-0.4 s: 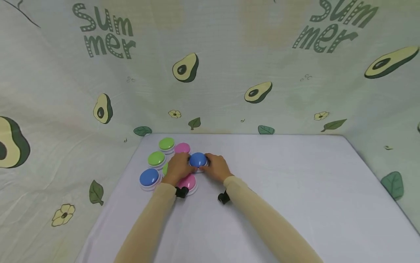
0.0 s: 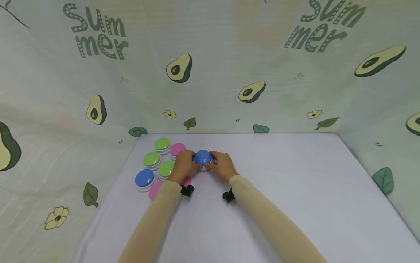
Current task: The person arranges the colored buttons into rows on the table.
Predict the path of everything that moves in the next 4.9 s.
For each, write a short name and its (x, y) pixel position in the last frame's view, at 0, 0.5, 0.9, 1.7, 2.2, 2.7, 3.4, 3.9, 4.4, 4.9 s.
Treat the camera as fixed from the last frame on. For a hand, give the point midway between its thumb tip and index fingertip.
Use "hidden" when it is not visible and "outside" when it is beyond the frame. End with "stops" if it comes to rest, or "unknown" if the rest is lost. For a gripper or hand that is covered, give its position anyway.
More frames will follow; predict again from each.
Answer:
blue button with white base: (203, 159) (218, 155) (227, 154) stops
left hand: (199, 163) (215, 157) (223, 156) (227, 157) (227, 157) (226, 157) (224, 170) (208, 176) (180, 185) (174, 190)
right hand: (207, 160) (223, 157) (232, 156) (236, 156) (236, 157) (236, 157) (238, 160) (212, 166) (189, 178) (184, 185)

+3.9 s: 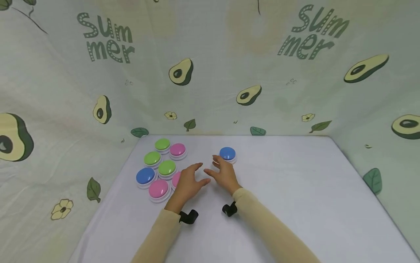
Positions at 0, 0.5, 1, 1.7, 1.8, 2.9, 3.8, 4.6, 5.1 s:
light pink button with white base: (177, 180) (177, 180) (180, 180) (180, 180) (181, 180) (187, 180) (212, 169) (236, 165) (249, 162)
left hand: (206, 173) (180, 181) (174, 187) (175, 187) (175, 187) (182, 183) (208, 172) (233, 168) (244, 165)
right hand: (210, 164) (189, 175) (183, 181) (185, 182) (185, 182) (191, 181) (215, 171) (241, 167) (252, 163)

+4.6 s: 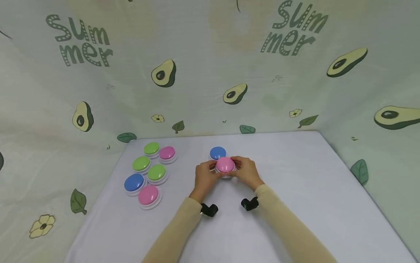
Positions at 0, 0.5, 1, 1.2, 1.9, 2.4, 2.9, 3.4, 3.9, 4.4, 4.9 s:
light pink button with white base: (225, 166) (237, 162) (243, 158) (243, 156) stops
left hand: (223, 169) (233, 165) (239, 161) (239, 158) (239, 156) (239, 157) (238, 158) (239, 166) (221, 181) (175, 158) (166, 153)
right hand: (230, 167) (242, 162) (248, 159) (248, 157) (248, 155) (248, 155) (247, 155) (247, 155) (247, 157) (239, 150) (206, 157)

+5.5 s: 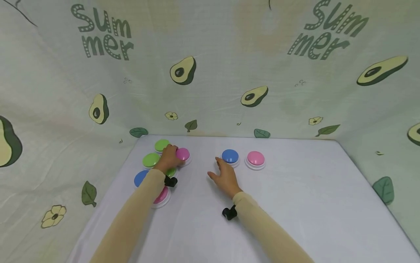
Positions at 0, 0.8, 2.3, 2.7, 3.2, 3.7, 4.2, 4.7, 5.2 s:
magenta-pink button with white base: (183, 156) (197, 169) (201, 174) (208, 176) (230, 177) (252, 175) (271, 170) (284, 165) (285, 160)
left hand: (180, 156) (193, 170) (196, 177) (205, 179) (226, 179) (249, 177) (268, 173) (280, 171) (281, 169)
right hand: (213, 167) (208, 170) (206, 176) (214, 178) (236, 179) (259, 177) (280, 173) (293, 167) (293, 162)

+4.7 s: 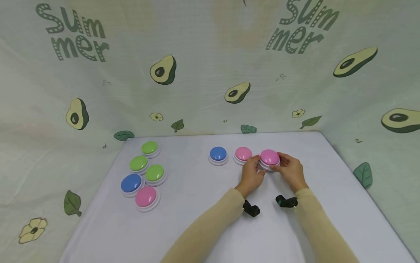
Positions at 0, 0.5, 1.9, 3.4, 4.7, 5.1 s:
left hand: (266, 165) (267, 163) (268, 162) (181, 166) (157, 180) (158, 179)
right hand: (278, 160) (278, 156) (277, 156) (204, 173) (164, 177) (165, 176)

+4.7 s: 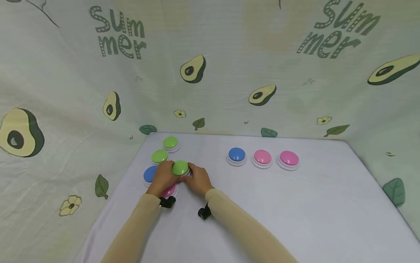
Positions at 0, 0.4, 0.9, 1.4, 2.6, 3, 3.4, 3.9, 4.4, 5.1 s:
green button with white base: (180, 169) (181, 170) (188, 171) (210, 175) (275, 181) (294, 180) (309, 177) (316, 174) (318, 171) (319, 168)
left hand: (178, 174) (179, 173) (185, 174) (208, 178) (272, 186) (290, 186) (306, 186) (314, 184) (316, 182) (318, 182)
right hand: (185, 172) (186, 171) (193, 173) (216, 177) (285, 186) (305, 184) (318, 181) (326, 178) (329, 176) (331, 174)

